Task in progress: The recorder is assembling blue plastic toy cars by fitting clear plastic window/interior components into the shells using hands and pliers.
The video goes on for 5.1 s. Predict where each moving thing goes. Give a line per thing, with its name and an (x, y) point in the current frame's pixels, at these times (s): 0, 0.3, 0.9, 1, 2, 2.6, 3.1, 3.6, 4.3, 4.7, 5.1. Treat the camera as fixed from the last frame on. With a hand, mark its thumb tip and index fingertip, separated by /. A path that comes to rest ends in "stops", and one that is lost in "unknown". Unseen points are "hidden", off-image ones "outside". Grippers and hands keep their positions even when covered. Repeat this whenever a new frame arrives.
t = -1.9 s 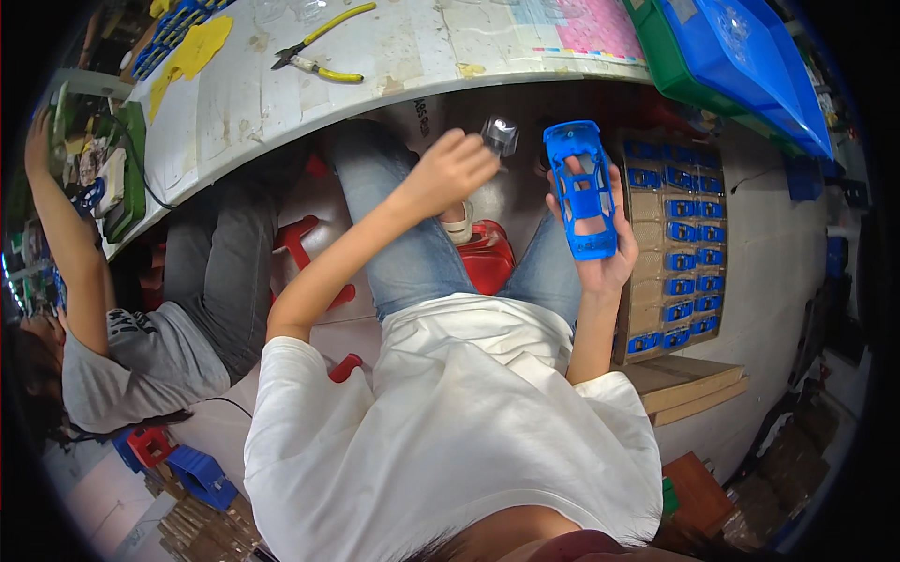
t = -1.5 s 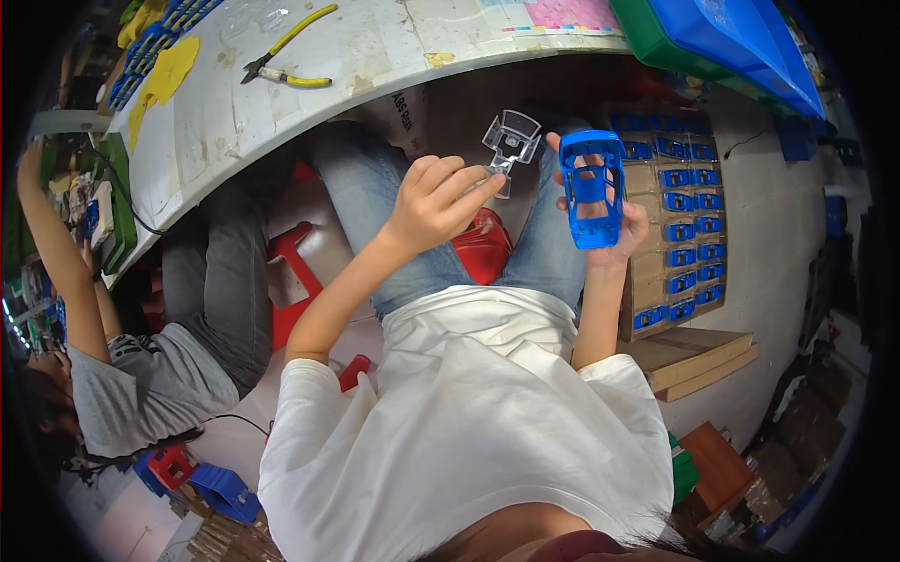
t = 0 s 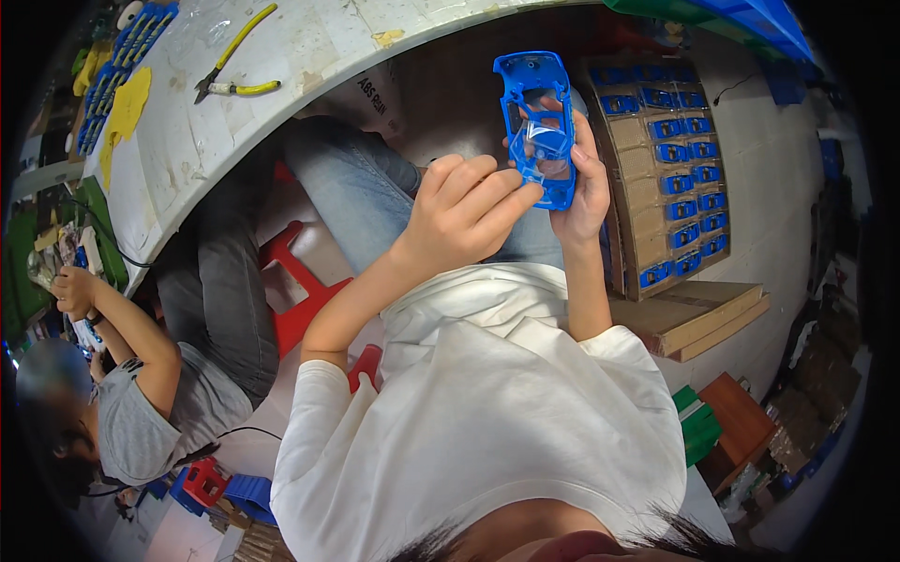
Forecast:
blue toy car shell: (540, 131) (551, 129) (591, 144) (591, 145) (500, 200) (547, 154) (554, 143) (547, 145) (533, 142) (519, 145) (498, 149)
clear plastic window piece: (541, 152) (530, 145) (520, 131) (521, 131) hidden (480, 166) (552, 189) (546, 188) (533, 173) (522, 153) (502, 158)
left hand: (516, 201)/(527, 188) (498, 203)/(517, 194) (457, 163)/(447, 152) (432, 148)/(437, 145) (460, 143)/(463, 134) (485, 257)/(462, 247) (523, 249)/(534, 246) (519, 238)/(532, 229) (509, 216)/(527, 200) (517, 217)/(516, 190) (487, 131)/(467, 120)
right hand: (581, 143)/(548, 98) (598, 147)/(555, 98) (638, 162)/(556, 95) (641, 163)/(560, 95) (563, 220)/(484, 154) (601, 175)/(538, 115) (603, 169)/(551, 105) (592, 174)/(555, 103) (579, 174)/(549, 103) (580, 169)/(538, 101) (539, 186)/(517, 118)

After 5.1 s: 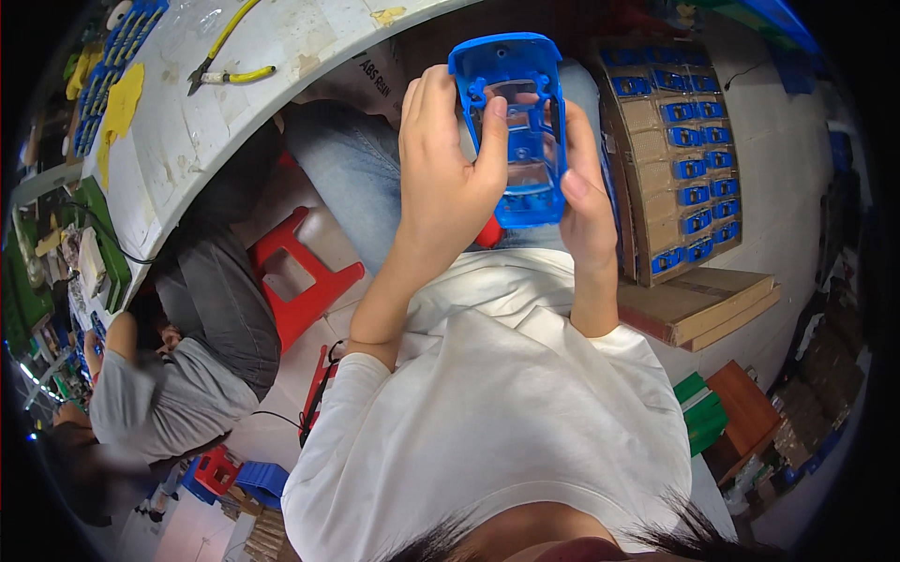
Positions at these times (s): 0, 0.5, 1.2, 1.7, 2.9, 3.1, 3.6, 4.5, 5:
blue toy car shell: (515, 131) (515, 136) (505, 134) (490, 121) (499, 108) (498, 112) (485, 112) (145, 136) (132, 163)
clear plastic window piece: (519, 140) (516, 139) (507, 136) (500, 120) (500, 107) (499, 110) (488, 111) hidden hidden
left hand: (502, 111)/(480, 99) (503, 119)/(487, 101) (495, 109)/(478, 95) (502, 95)/(473, 76) (503, 141)/(503, 98) (502, 143)/(502, 98) (506, 130)/(492, 95) (162, 133)/(137, 144) (183, 49)/(162, 45)
right hand: (560, 172)/(534, 98) (525, 120)/(515, 110) (517, 117)/(530, 110) (510, 142)/(500, 123) (511, 130)/(497, 107) (509, 132)/(497, 110) (503, 132)/(489, 108) (666, 237)/(672, 240) (664, 247)/(675, 257)

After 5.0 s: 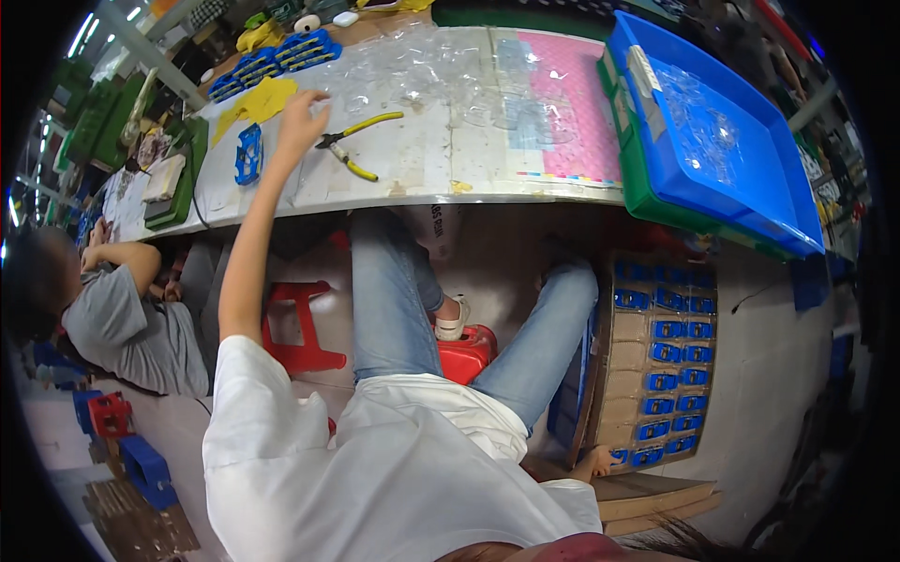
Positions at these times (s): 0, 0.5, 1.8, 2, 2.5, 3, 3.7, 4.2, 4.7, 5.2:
blue toy car shell: (616, 457) (647, 438) (536, 318) (535, 314) (556, 309) (555, 312) (542, 314) (536, 312) (524, 312) (510, 307)
clear plastic window piece: hidden (342, 89) (457, 180) (464, 207) (484, 276) (474, 245) (521, 337) (522, 329) (523, 315) (512, 310)
left hand: (329, 109)/(318, 91) (337, 94)/(331, 91) (468, 208)/(468, 189) (460, 217)/(465, 205) (462, 304)/(472, 297) (468, 276)/(476, 265) (484, 352)/(494, 352) (492, 347)/(504, 345) (498, 325)/(507, 303) (508, 290)/(501, 271)
right hand: (615, 449)/(623, 460) (633, 434)/(646, 452) (574, 334)/(560, 302) (563, 327)/(550, 291) (575, 328)/(575, 281) (576, 327)/(575, 285) (571, 329)/(561, 285) (560, 332)/(562, 288) (546, 335)/(545, 284) (511, 312)/(525, 293)

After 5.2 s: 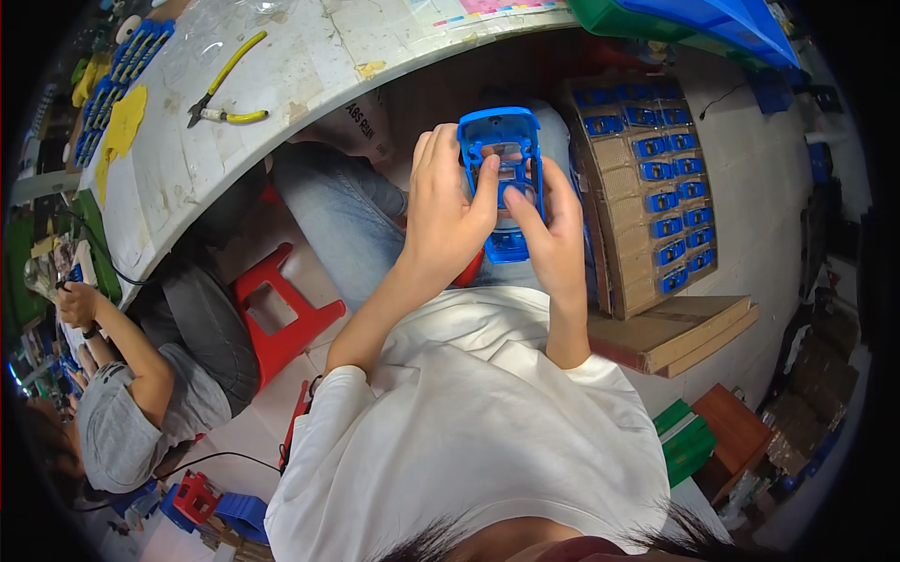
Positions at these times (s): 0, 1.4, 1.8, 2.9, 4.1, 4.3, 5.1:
blue toy car shell: (503, 183) (508, 163) (505, 162) (497, 153) (450, 147) (253, 177) (113, 210)
clear plastic window piece: (508, 185) (509, 166) (510, 161) (506, 150) hidden hidden hidden
left hand: (491, 162)/(472, 142) (499, 138)/(491, 133) (499, 135)/(491, 129) (491, 128)/(481, 119) (485, 162)/(432, 117) (263, 169)/(222, 160) (205, 68)/(189, 74)
right hand: (509, 189)/(514, 158) (520, 147)/(525, 150) (521, 142)/(527, 148) (512, 165)/(503, 146) (449, 204)/(471, 143) (527, 172)/(525, 144) (602, 133)/(625, 124)

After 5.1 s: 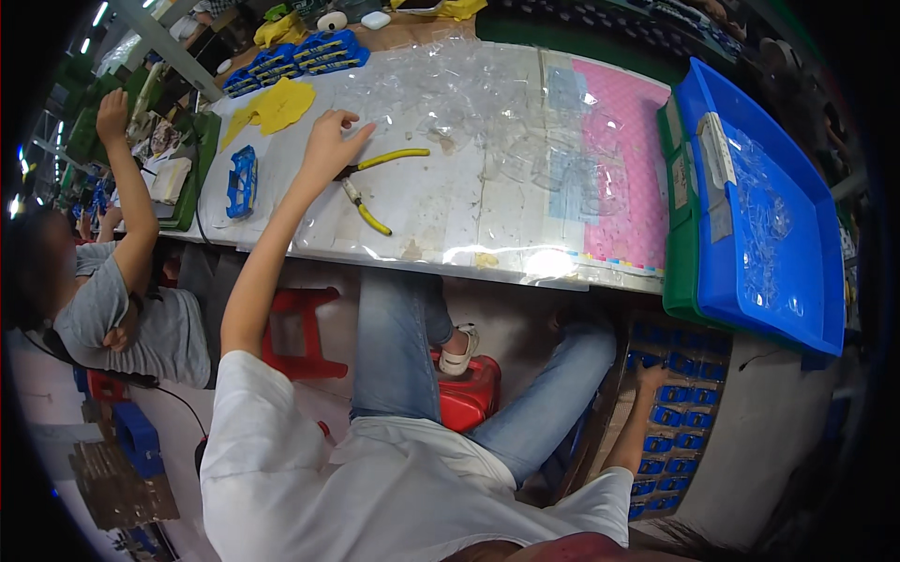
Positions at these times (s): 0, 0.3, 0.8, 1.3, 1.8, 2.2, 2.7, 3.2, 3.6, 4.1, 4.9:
blue toy car shell: (645, 362) (655, 365) (619, 396) (538, 437) (528, 451) (526, 459) (544, 457) (549, 442) (538, 437) (534, 445) (543, 455)
clear plastic window piece: hidden (358, 121) (416, 192) (485, 209) (507, 322) (516, 314) (514, 357) (508, 343) (521, 381) (515, 385) (511, 368)
left hand: (369, 130)/(354, 122) (367, 116)/(363, 114) (416, 198)/(420, 185) (505, 221)/(486, 193) (498, 352)/(508, 347) (498, 336)/(513, 333) (487, 388)/(498, 385) (488, 371)/(495, 367) (487, 410)/(494, 409) (480, 406)/(492, 389) (484, 393)/(494, 394)
right hand: (641, 362)/(664, 361) (654, 364)/(678, 368) (636, 390)/(640, 393) (588, 412)/(562, 389) (575, 420)/(529, 408) (579, 418)/(525, 420) (617, 427)/(551, 386) (611, 419)/(551, 390) (603, 403)/(547, 358) (600, 409)/(543, 365) (612, 414)/(558, 388)

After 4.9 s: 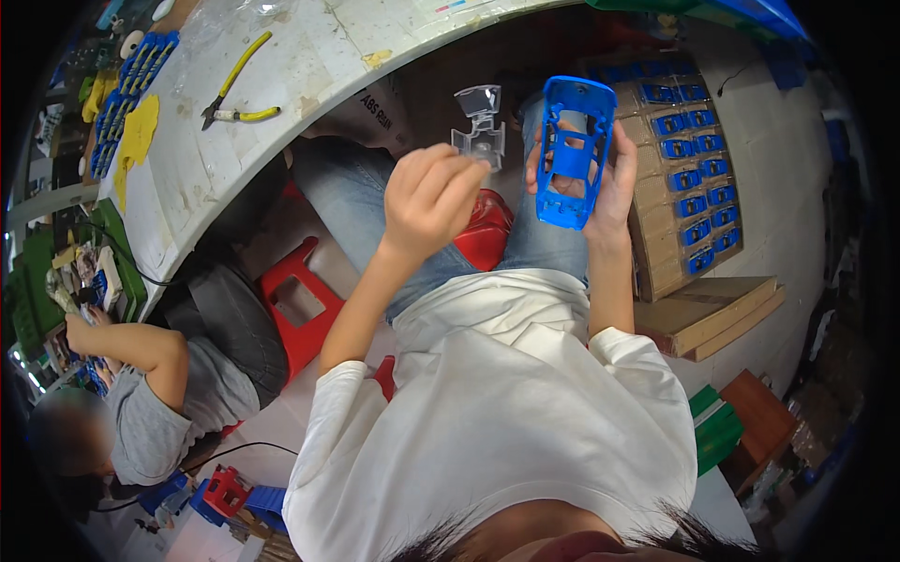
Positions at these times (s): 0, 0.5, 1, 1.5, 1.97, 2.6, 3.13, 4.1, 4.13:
blue toy car shell: (574, 152) (555, 150) (551, 152) (549, 155) (538, 156) (519, 168) (514, 156) (508, 146) (507, 146)
clear plastic window piece: (480, 132) (546, 190) (545, 194) (550, 189) (540, 177) (524, 175) (515, 161) (511, 150) (510, 150)
left hand: (475, 179)/(482, 167) (521, 242)/(538, 237) (528, 245)/(547, 233) (527, 231)/(542, 225) (532, 227)/(547, 209) (503, 152)/(475, 118) (504, 138)/(482, 127) (501, 128)/(491, 117) (499, 127)/(490, 116)
right hand: (621, 123)/(546, 127) (596, 121)/(540, 116) (597, 123)/(543, 112) (595, 130)/(546, 114) (586, 130)/(537, 120) (570, 132)/(514, 122) (520, 142)/(514, 138) (522, 136)/(513, 127) (520, 138)/(511, 127)

